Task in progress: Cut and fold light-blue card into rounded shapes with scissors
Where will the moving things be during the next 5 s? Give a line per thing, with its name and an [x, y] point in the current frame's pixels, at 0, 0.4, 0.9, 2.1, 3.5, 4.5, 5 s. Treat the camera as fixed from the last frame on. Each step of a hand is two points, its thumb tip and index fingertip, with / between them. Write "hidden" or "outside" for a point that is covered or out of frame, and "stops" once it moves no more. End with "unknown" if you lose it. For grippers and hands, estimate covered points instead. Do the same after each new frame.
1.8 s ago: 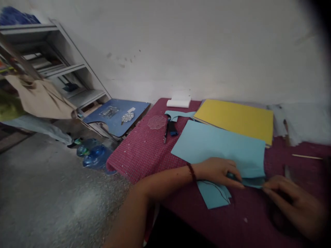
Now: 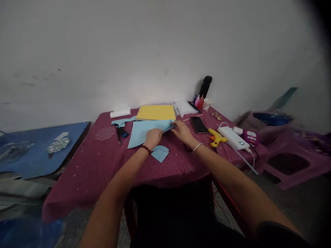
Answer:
light-blue card sheet: [146, 130] [163, 116] [149, 125] [157, 128] [144, 145] [141, 147] [140, 148]
light-blue card sheet: hidden hidden hidden hidden hidden [159, 163] [160, 149]
left hand: [163, 133]/[164, 134] [151, 118]/[153, 106] [118, 135]/[128, 134] [129, 136]/[135, 129] [160, 151]/[156, 155] [157, 154]/[154, 156] [158, 155]/[155, 159]
right hand: [172, 130]/[172, 124] [174, 117]/[172, 117] [172, 117]/[172, 117] [169, 116]/[162, 121] [159, 151]/[156, 150] [157, 153]/[157, 152] [156, 152]/[159, 156]

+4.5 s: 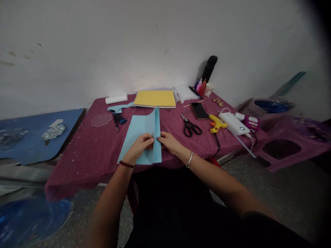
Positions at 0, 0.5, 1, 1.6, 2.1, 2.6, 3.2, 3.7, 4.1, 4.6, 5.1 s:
light-blue card sheet: [140, 132] [139, 133] [140, 132] [138, 131] [138, 131] [140, 131] [140, 131] [138, 130] [136, 82] [162, 91] [160, 94]
light-blue card sheet: [158, 148] [160, 134] [162, 132] [160, 131] [159, 130] [160, 130] [161, 131] [151, 140] [152, 142] [152, 142] [152, 133]
left hand: [156, 139]/[153, 142] [157, 140]/[153, 144] [155, 140]/[153, 144] [154, 138]/[152, 143] [154, 139]/[152, 143] [154, 139]/[151, 144] [156, 146]/[154, 143] [135, 131]/[128, 133] [133, 70]/[133, 67] [153, 105]/[156, 103] [143, 143]/[153, 121]
right hand: [156, 139]/[156, 137] [154, 137]/[158, 142] [156, 141]/[159, 144] [154, 139]/[159, 144] [152, 140]/[157, 144] [152, 141]/[157, 144] [154, 141]/[159, 144] [159, 142]/[156, 142] [167, 142]/[162, 140] [166, 139]/[160, 134] [163, 123]/[158, 120]

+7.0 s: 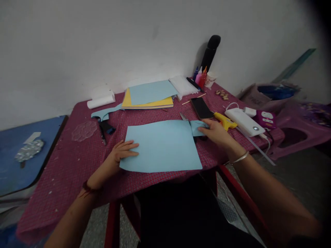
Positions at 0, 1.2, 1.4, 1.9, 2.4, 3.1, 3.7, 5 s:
folded light-blue card circle: [198, 128] [160, 131] [157, 128] [153, 132] [153, 133] [148, 125] [151, 129] [140, 125]
folded light-blue card circle: [199, 127] [160, 130] [159, 126] [156, 134] [157, 136] [153, 124] [157, 128] [154, 131]
left hand: [133, 159]/[138, 155] [140, 142]/[143, 134] [150, 134]/[152, 131] [152, 135]/[152, 139] [152, 135]/[152, 138] [146, 129]/[142, 133] [151, 131]/[151, 130] [142, 129]/[140, 125]
right hand: [199, 129]/[198, 128] [171, 132]/[164, 130] [162, 132]/[157, 125] [158, 125]/[154, 132] [156, 130]/[156, 133] [162, 127]/[160, 126] [155, 133]/[158, 135] [164, 154]/[169, 155]

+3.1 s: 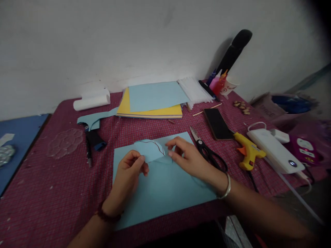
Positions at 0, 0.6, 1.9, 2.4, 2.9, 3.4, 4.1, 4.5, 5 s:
folded light-blue card circle: [150, 151] [154, 158] [139, 150] [152, 165] [144, 165] [143, 172] hidden hidden [134, 183]
folded light-blue card circle: [156, 148] [161, 155] [157, 159] [157, 159] [157, 159] [158, 153] [156, 166] [146, 164] [149, 158]
left hand: [146, 156]/[141, 160] [153, 161]/[153, 153] [141, 156]/[138, 147] [143, 158]/[142, 151] [140, 156]/[141, 152] [138, 163]/[137, 150] [149, 170]/[153, 156] [145, 161]/[143, 171] [129, 157]/[130, 160]
right hand: [169, 154]/[166, 151] [159, 166]/[163, 167] outside [157, 159]/[166, 161] [166, 148]/[164, 150] [166, 154]/[164, 150] [161, 158]/[166, 155] [157, 164]/[156, 162] [156, 157]/[165, 160]

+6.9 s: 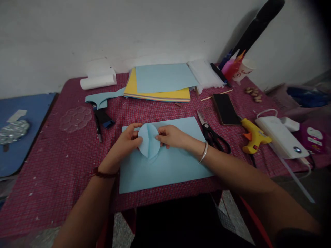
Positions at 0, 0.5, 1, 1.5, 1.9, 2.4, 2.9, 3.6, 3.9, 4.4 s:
folded light-blue card circle: [152, 158] [152, 158] [152, 158] [154, 154] [155, 151] [155, 147] [155, 147] [147, 155] [146, 154] [138, 147]
folded light-blue card circle: [149, 141] [146, 146] [145, 146] [149, 143] [147, 143] [146, 142] [146, 143] [143, 151] [141, 149] [134, 146]
left hand: [144, 139]/[145, 127] [138, 141]/[144, 138] [135, 143]/[142, 140] [153, 164]/[148, 151] [150, 162]/[146, 148] [152, 160]/[144, 151] [152, 161]/[145, 148] [140, 154]/[134, 160] [137, 151]/[138, 149] [134, 142]/[136, 128]
right hand: [156, 137]/[160, 141] [156, 140]/[161, 143] [156, 140]/[161, 144] [165, 140]/[161, 143] [167, 141]/[160, 146] [165, 141]/[158, 143] [159, 147]/[160, 151] [156, 147]/[158, 150] [156, 148]/[159, 150] [149, 157]/[147, 153]

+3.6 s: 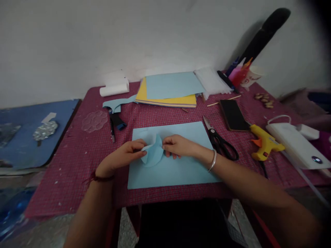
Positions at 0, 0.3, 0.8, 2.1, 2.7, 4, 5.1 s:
folded light-blue card circle: [154, 155] [153, 154] [146, 147] [151, 151] [151, 153] [159, 160] [153, 145]
folded light-blue card circle: [151, 152] [149, 150] [142, 146] [149, 147] [150, 147] [158, 144] [154, 133]
left hand: [148, 153]/[142, 159] [145, 151]/[146, 149] [143, 143]/[145, 130] [154, 162]/[150, 155] [155, 162]/[151, 156] [149, 156]/[149, 158] [145, 144]/[144, 140]
right hand: [163, 148]/[164, 151] [162, 149]/[165, 152] [156, 156]/[154, 153] [154, 156]/[156, 156] [152, 156]/[156, 156] [162, 147]/[157, 141] [169, 133]/[170, 131]

